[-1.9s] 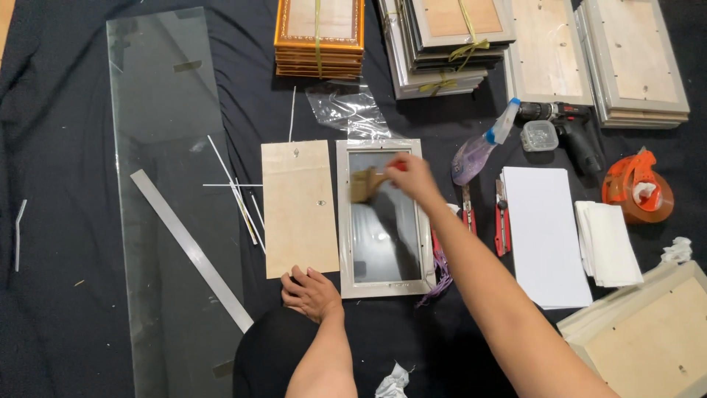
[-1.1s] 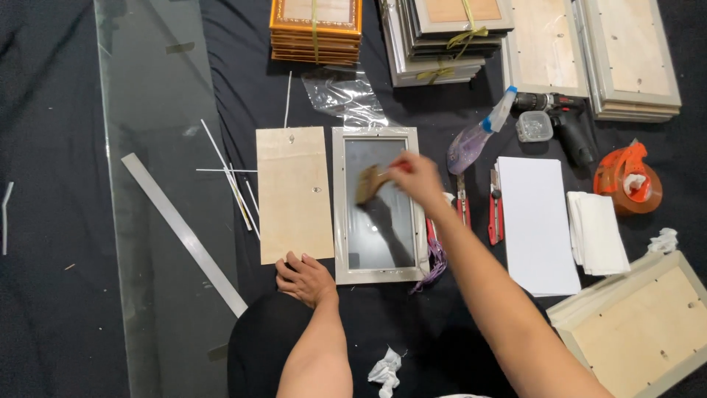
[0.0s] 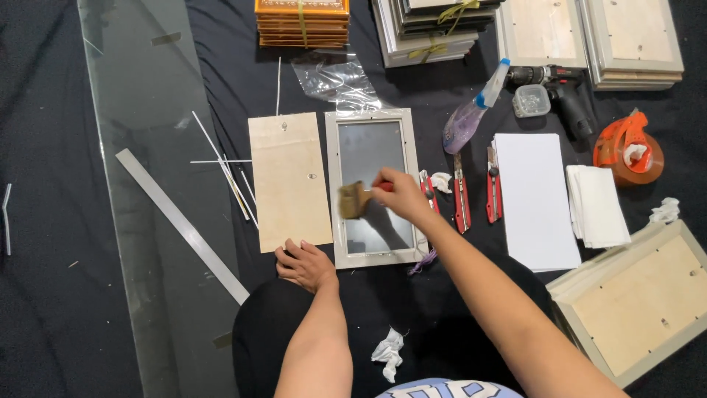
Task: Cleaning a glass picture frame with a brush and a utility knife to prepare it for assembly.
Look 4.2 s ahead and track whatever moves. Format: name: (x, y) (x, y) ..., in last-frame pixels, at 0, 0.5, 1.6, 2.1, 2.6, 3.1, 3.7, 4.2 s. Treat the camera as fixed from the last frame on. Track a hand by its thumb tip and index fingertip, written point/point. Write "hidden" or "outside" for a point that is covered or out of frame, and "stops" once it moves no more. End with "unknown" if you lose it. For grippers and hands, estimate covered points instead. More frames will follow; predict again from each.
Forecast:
paintbrush with red-tipped handle: (365, 196) (375, 206) (431, 207) (446, 206) (418, 200) (426, 228) (422, 214) (415, 184)
left hand: (301, 241)/(289, 241) (301, 241)/(289, 241) (303, 245)/(290, 245) (304, 240)/(292, 241) (338, 218)/(324, 207) (338, 228)/(328, 201) (338, 232)/(330, 204) (342, 231)/(328, 200)
right hand: (372, 194)/(375, 189) (383, 202)/(386, 196) (429, 219)/(434, 215) (454, 212)/(454, 203) (420, 190)/(426, 188) (426, 217)/(428, 214) (420, 203)/(426, 199) (410, 171)/(418, 167)

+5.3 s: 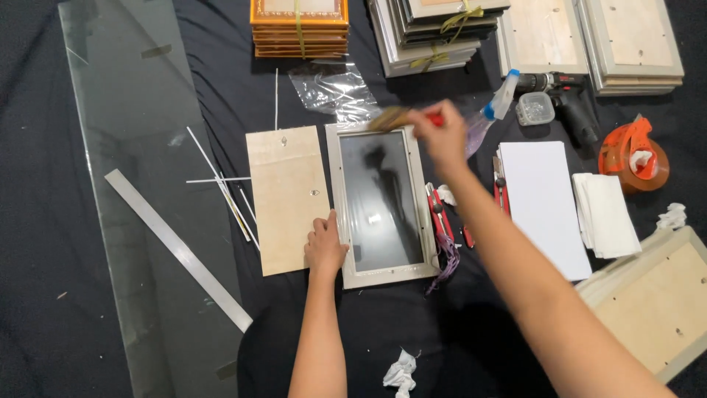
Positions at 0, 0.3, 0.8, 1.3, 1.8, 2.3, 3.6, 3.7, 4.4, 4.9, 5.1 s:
paintbrush with red-tipped handle: (404, 118) (359, 149) (365, 144) (388, 142) (435, 138) (436, 137) (374, 147) (367, 152) (375, 251) (389, 268) (377, 241)
right hand: (398, 137)/(408, 130) (365, 152)/(376, 151) (372, 152)/(383, 147) (395, 148)/(406, 146) (429, 144)/(438, 143) (431, 146)/(439, 141) (382, 142)/(385, 142) (376, 148)/(379, 148) (383, 250)/(388, 249) (401, 251)/(401, 253) (385, 239)/(385, 232)

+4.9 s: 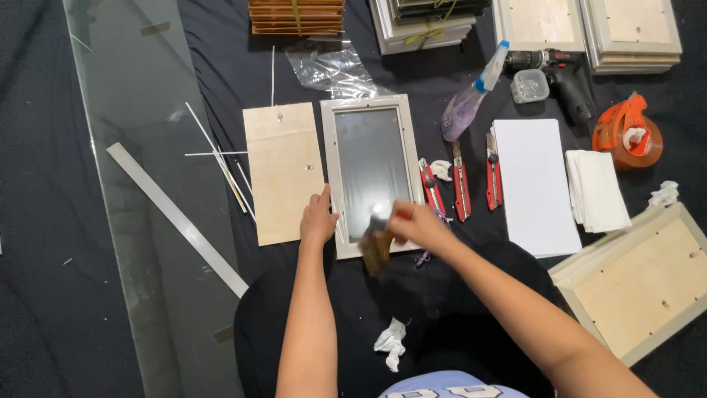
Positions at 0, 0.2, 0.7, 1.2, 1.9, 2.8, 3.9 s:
paintbrush with red-tipped handle: (380, 242) (368, 215) (380, 214) (366, 224) (417, 199) (403, 154) (389, 107)
right hand: (391, 225)/(391, 227) (375, 213)/(376, 207) (388, 212)/(392, 208) (379, 224)/(381, 221) (423, 193)/(432, 189) (406, 146)/(413, 146) (390, 91)/(395, 88)

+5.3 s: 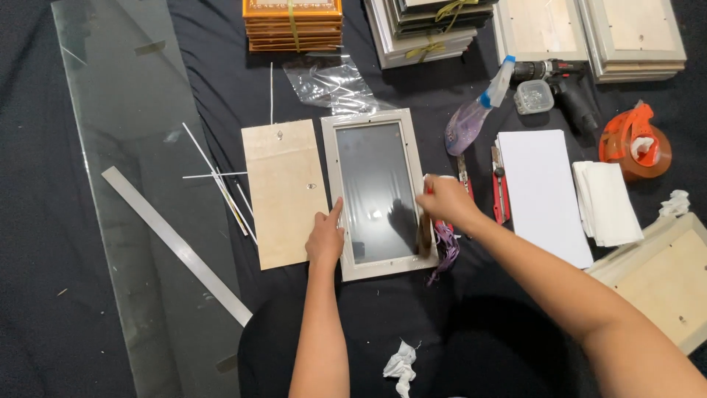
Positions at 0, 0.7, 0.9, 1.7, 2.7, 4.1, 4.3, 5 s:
paintbrush with red-tipped handle: (425, 219) (410, 191) (400, 141) (327, 129) (376, 232) (369, 131) (381, 223) (389, 212)
right hand: (421, 200)/(431, 199) (402, 173)/(410, 175) (392, 121)/(402, 118) (334, 123)/(340, 122) (390, 231)/(396, 229) (379, 149)/(379, 135) (400, 235)/(394, 230) (410, 226)/(404, 219)

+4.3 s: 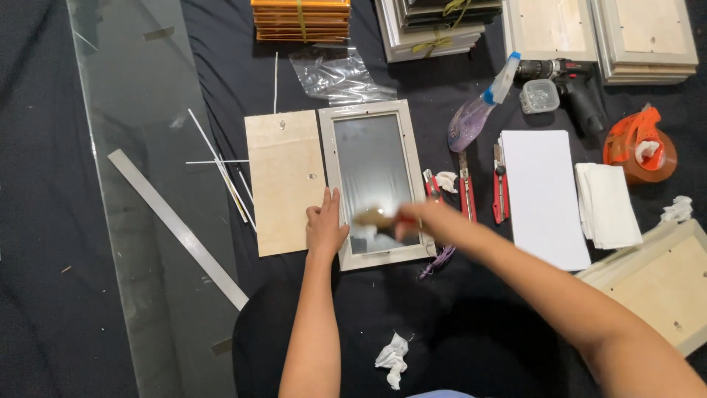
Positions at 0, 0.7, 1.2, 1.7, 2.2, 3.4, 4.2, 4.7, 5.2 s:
paintbrush with red-tipped handle: (383, 220) (392, 209) (398, 126) (421, 201) (376, 261) (444, 238) (449, 207) (434, 147) (426, 98)
left hand: (345, 229)/(335, 192) (347, 229)/(334, 194) (349, 231)/(337, 194) (348, 229)/(335, 193) (335, 221)/(332, 192) (338, 216)/(334, 223) (341, 216)/(340, 222) (341, 218)/(339, 225) (353, 217)/(349, 217)
right hand: (402, 232)/(396, 227) (412, 223)/(406, 216) (404, 141)/(408, 130) (431, 214)/(433, 204) (378, 280)/(383, 270) (452, 196)/(449, 211) (451, 198)/(455, 203) (431, 147)/(438, 145) (424, 96)/(430, 96)

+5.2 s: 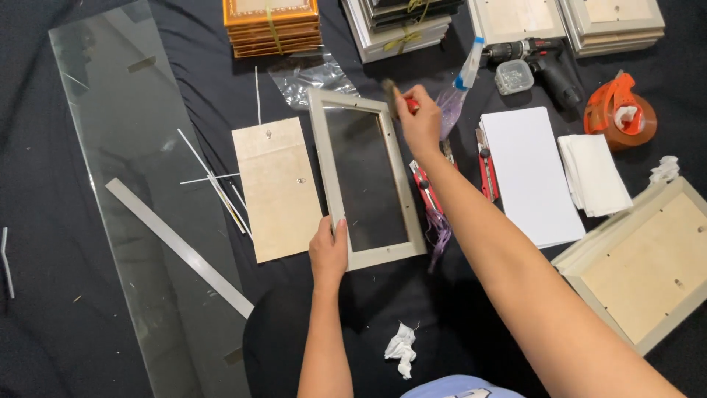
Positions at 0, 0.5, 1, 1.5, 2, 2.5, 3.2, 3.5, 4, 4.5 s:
paintbrush with red-tipped handle: (399, 101) (360, 101) (364, 117) (395, 120) (368, 119) (379, 165) (378, 205) (383, 212) (404, 216) (401, 184)
light grey picture frame with glass: (367, 178) (362, 179) (355, 180) (354, 180) (357, 180) (356, 179) stops
left hand: (341, 221)/(339, 222) (340, 224)/(336, 227) (332, 223)/(329, 233) (329, 224)/(327, 234) (333, 222)/(328, 229) (330, 221)/(325, 233) (329, 218)/(326, 230) (328, 220)/(324, 231) (327, 219)/(321, 229) (335, 223)/(320, 225)
right hand: (397, 100)/(402, 99) (364, 108)/(370, 99) (375, 134)/(378, 122) (392, 122)/(396, 117) (386, 99)/(390, 104) (395, 142)/(398, 144) (398, 187)/(401, 190) (403, 200)/(405, 202) (412, 208)/(413, 205) (400, 168)/(407, 171)

